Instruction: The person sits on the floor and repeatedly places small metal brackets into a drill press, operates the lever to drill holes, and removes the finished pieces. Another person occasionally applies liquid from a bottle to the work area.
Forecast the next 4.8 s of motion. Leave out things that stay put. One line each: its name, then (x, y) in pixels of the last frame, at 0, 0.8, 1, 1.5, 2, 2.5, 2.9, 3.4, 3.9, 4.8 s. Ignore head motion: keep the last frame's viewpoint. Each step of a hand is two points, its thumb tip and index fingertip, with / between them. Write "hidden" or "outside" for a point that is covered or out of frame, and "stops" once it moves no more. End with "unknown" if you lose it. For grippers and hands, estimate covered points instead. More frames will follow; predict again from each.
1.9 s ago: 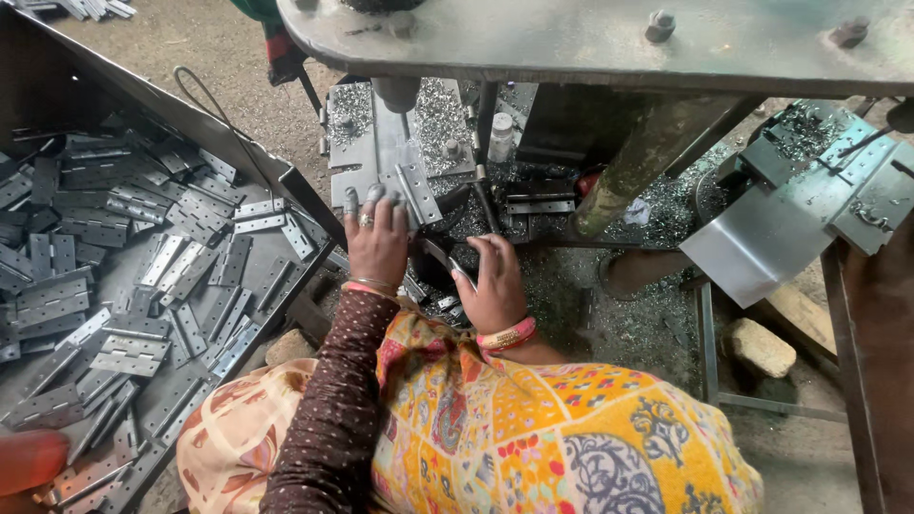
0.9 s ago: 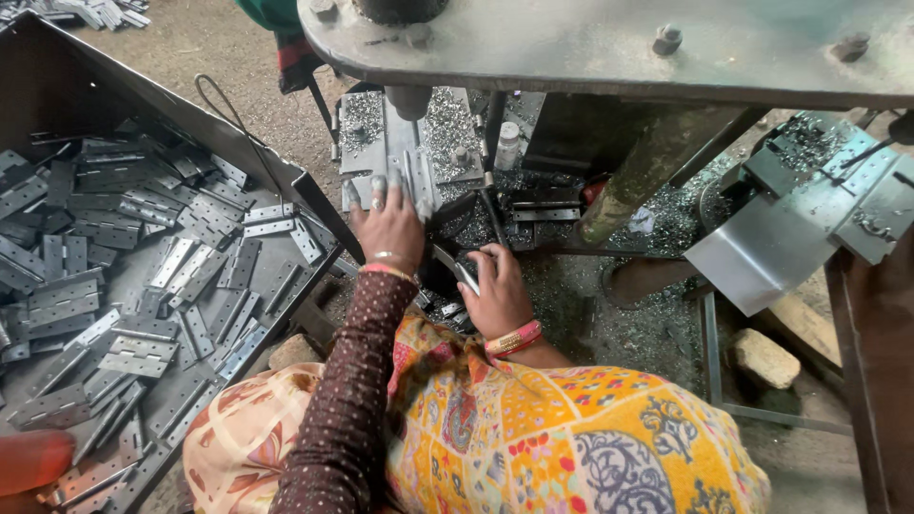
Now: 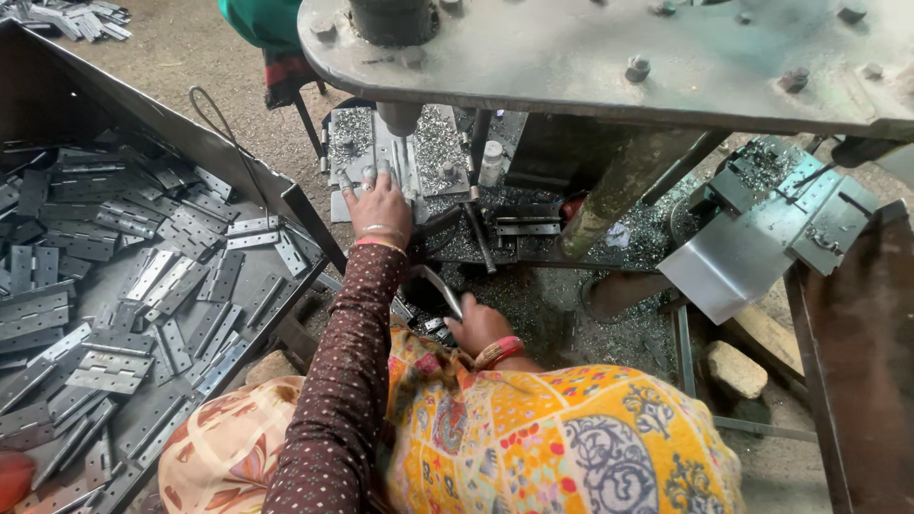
bent metal drill press lever: (438, 284) (439, 284) (440, 278) (440, 274) (454, 292) (410, 268) (413, 272) (425, 274) (426, 271) (438, 290)
steel hinge with holes: (398, 164) (398, 164) (397, 153) (397, 146) (384, 159) (382, 136) stops
steel hinge with holes: (110, 370) (110, 370) (110, 370) (110, 370) (110, 370) (70, 371) (83, 358) (198, 274) (377, 196) (389, 176)
left hand: (416, 196)/(391, 172) (402, 204)/(395, 181) (397, 200)/(394, 190) (398, 195)/(396, 178) (384, 231)/(390, 205) (125, 358)/(57, 373) (130, 367)/(66, 368) (210, 306)/(190, 283) (383, 231)/(374, 196) (392, 215)/(382, 196)
right hand: (448, 321)/(469, 310) (450, 326)/(469, 310) (448, 317)/(470, 304) (447, 321)/(469, 302) (459, 319)/(478, 304) (448, 294)/(448, 288) (453, 300)/(449, 298) (451, 298)/(448, 295) (441, 302)/(445, 288) (449, 334)/(466, 316)

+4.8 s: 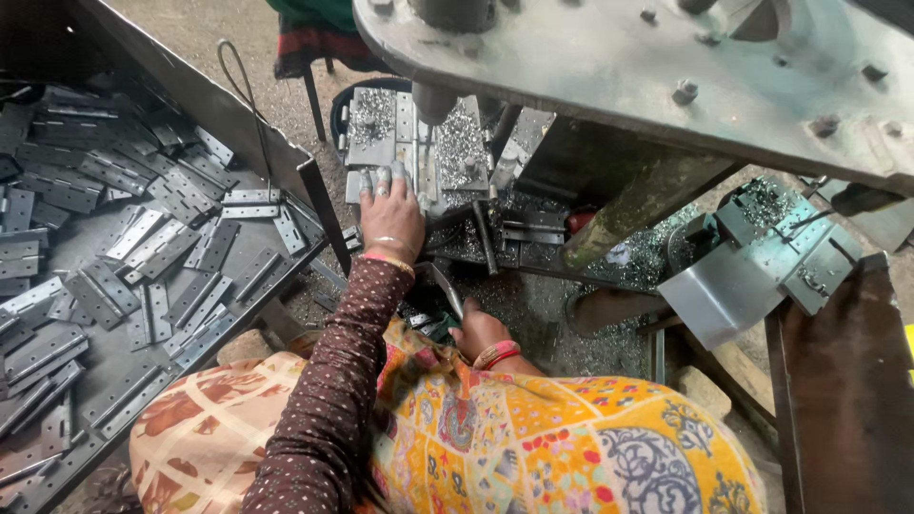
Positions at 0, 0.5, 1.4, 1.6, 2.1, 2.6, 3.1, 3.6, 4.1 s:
steel hinge with holes: (414, 120) (412, 99) hidden hidden hidden hidden hidden hidden hidden
steel hinge with holes: (414, 166) (415, 146) (418, 131) (422, 120) (426, 207) (387, 175) (418, 181) (415, 163) (414, 151)
left hand: (414, 206)/(405, 184) (412, 198)/(407, 182) (412, 173)/(408, 160) (414, 168)/(410, 158) (417, 234)/(412, 214) (411, 180)/(405, 172) (413, 218)/(407, 189) (424, 203)/(408, 184) (415, 196)/(405, 174)
right hand: (453, 330)/(471, 314) (449, 323)/(469, 315) (449, 316)/(472, 301) (453, 320)/(471, 310) (461, 284)/(475, 262) (462, 287)/(475, 262) (458, 289)/(470, 266) (448, 334)/(466, 306) (450, 333)/(470, 316)

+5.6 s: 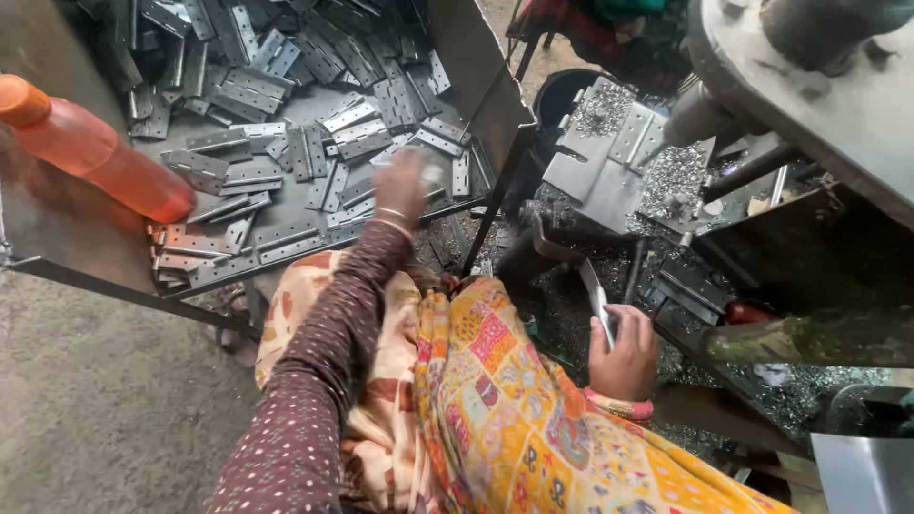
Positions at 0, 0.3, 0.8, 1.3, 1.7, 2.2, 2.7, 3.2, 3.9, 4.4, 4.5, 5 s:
bent metal drill press lever: (591, 281) (589, 278) (590, 281) (591, 290) (608, 297) (614, 307) (624, 326) (593, 293) (594, 290) (587, 294) (588, 291) (587, 301)
steel hinge with holes: (360, 138) (360, 138) (358, 144) (357, 150) (434, 200) (591, 195) (638, 215) (621, 200) (622, 186) stops
left hand: (426, 178)/(422, 161) (342, 179)/(338, 145) (340, 143)/(340, 145) (339, 170)/(338, 152) (412, 219)/(402, 201) (593, 205)/(578, 185) (620, 255)/(635, 215) (605, 235)/(617, 207) (613, 228)/(611, 200) (608, 221)/(606, 203) stops
right hand: (596, 320)/(611, 310) (597, 325)/(604, 319) (602, 332)/(605, 325) (597, 337)/(601, 332) (603, 337)/(610, 334) (610, 341)/(615, 340) (598, 350)/(632, 323) (583, 331)/(605, 327) (581, 326)/(606, 324) (574, 335)/(598, 333) (577, 329)/(602, 327) (574, 337)/(597, 336)

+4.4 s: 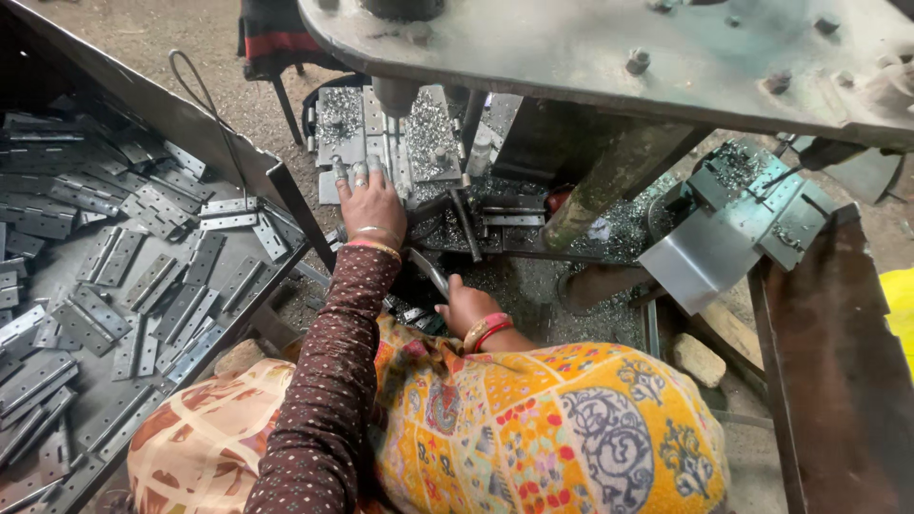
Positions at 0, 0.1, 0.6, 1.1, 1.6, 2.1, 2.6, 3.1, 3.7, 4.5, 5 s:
steel hinge with holes: (388, 160) (389, 159) (392, 163) (391, 157) (387, 140) (387, 149) (389, 140) (390, 127) (400, 203) (364, 176) (391, 178)
left hand: (393, 200)/(384, 186) (393, 203)/(383, 190) (394, 201)/(386, 188) (392, 199)/(384, 179) (393, 191)/(384, 173) (390, 191)/(382, 171) (390, 181)/(383, 165) (390, 171)/(387, 159) (389, 243)/(390, 221) (371, 191)/(344, 167) (394, 204)/(387, 172)
right hand: (439, 307)/(457, 292) (437, 302)/(456, 286) (441, 309)/(459, 295) (442, 316)/(458, 305) (440, 307)/(460, 294) (443, 314)/(460, 306) (440, 312)/(460, 305) (445, 310)/(461, 304) (446, 277)/(458, 254) (451, 277)/(457, 258) (444, 298)/(453, 271)

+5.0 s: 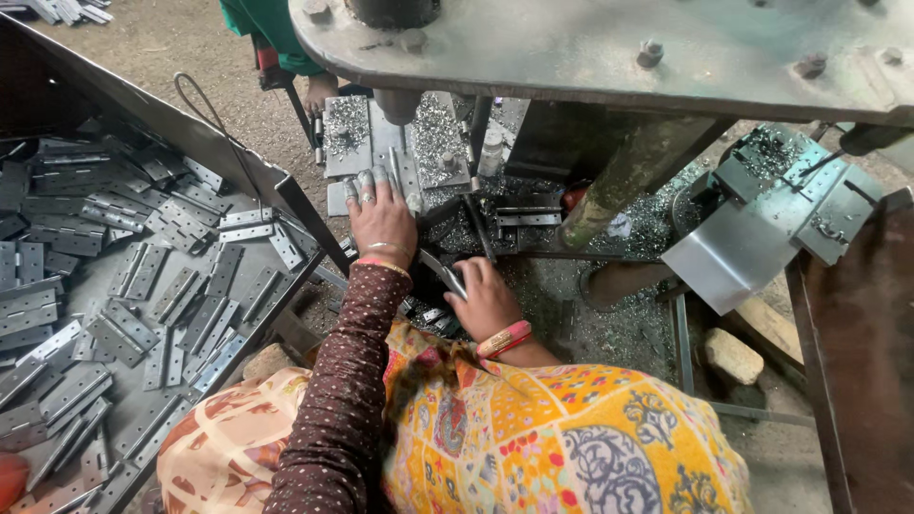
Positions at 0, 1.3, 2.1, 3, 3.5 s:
bent metal drill press lever: (443, 273) (444, 284) (440, 269) (443, 282) (452, 223)
steel hinge with holes: (397, 178) (396, 169) (392, 152) (392, 139) (393, 128)
left hand: (399, 205)/(391, 173) (395, 199)/(386, 177) (390, 198)/(383, 171) (394, 184)/(390, 169) (291, 315)/(274, 301)
right hand: (452, 299)/(461, 271) (456, 319)/(471, 307) (448, 307)/(469, 290) (456, 321)/(474, 311) (467, 345)/(467, 336)

